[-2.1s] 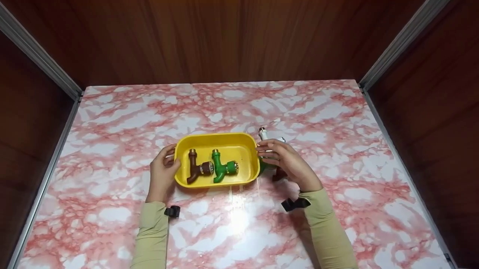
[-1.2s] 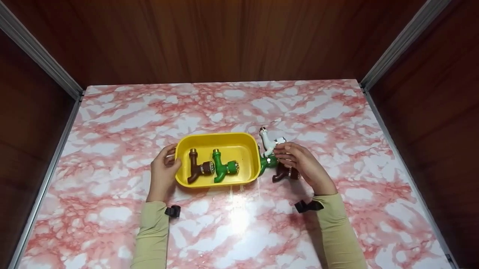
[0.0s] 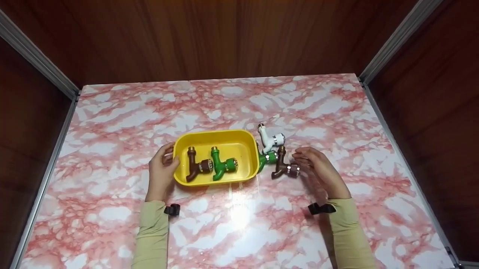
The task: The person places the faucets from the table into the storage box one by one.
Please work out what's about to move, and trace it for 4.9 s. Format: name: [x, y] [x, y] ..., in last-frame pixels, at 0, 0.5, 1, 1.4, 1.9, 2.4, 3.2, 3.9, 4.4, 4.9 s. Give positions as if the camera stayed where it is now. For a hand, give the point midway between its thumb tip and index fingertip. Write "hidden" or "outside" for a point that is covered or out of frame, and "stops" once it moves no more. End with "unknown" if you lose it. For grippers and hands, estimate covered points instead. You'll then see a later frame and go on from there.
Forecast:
right hand: [302, 149] [299, 155] [296, 160] stops

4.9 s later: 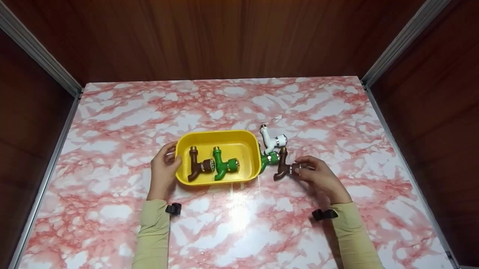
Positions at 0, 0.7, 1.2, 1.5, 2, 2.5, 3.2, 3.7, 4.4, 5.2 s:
brown faucet: [285, 168] [285, 169] [287, 169] [287, 170] [288, 170] [289, 169] [290, 166] [288, 164] [282, 162] [274, 161]
right hand: [298, 164] [299, 164] [301, 164] [302, 164] [305, 165] [306, 164] [306, 161] [304, 159] [298, 158] [290, 156]

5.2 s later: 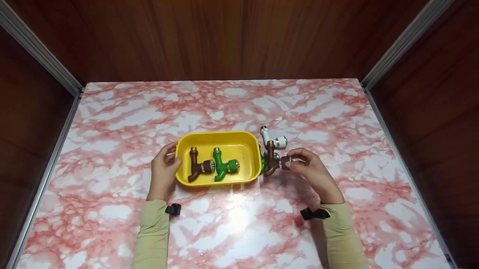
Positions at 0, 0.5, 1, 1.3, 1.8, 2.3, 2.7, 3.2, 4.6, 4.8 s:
brown faucet: [274, 162] [270, 161] [262, 160] [256, 160] [245, 160] [237, 160] [231, 160] [224, 162] [208, 166] [208, 166]
right hand: [290, 158] [285, 155] [278, 154] [271, 154] [260, 154] [252, 153] [247, 154] [238, 155] [223, 158] [222, 159]

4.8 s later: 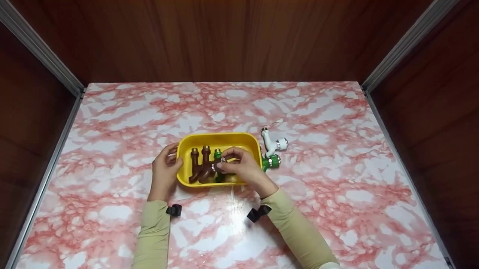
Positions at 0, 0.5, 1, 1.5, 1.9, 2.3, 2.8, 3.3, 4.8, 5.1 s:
brown faucet: [209, 167] [206, 168] [205, 169] [203, 169] [201, 169] [200, 169] stops
right hand: [223, 160] [221, 160] [217, 162] [216, 164] [214, 164] [213, 166] [214, 166] [216, 159] [236, 150] [241, 149]

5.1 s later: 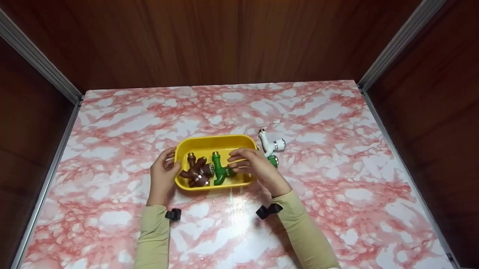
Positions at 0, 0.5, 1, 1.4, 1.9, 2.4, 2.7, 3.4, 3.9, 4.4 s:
right hand: [237, 151] [248, 147] [260, 144] [268, 143] [277, 142] [284, 143] [287, 144] stops

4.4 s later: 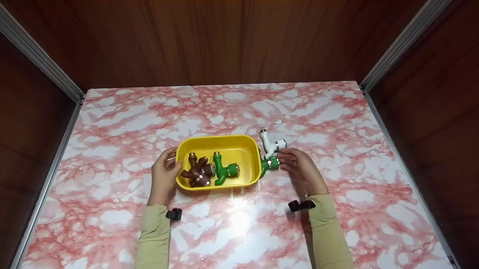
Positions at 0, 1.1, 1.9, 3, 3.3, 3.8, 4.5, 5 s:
right hand: [287, 148] [284, 150] [280, 154] stops

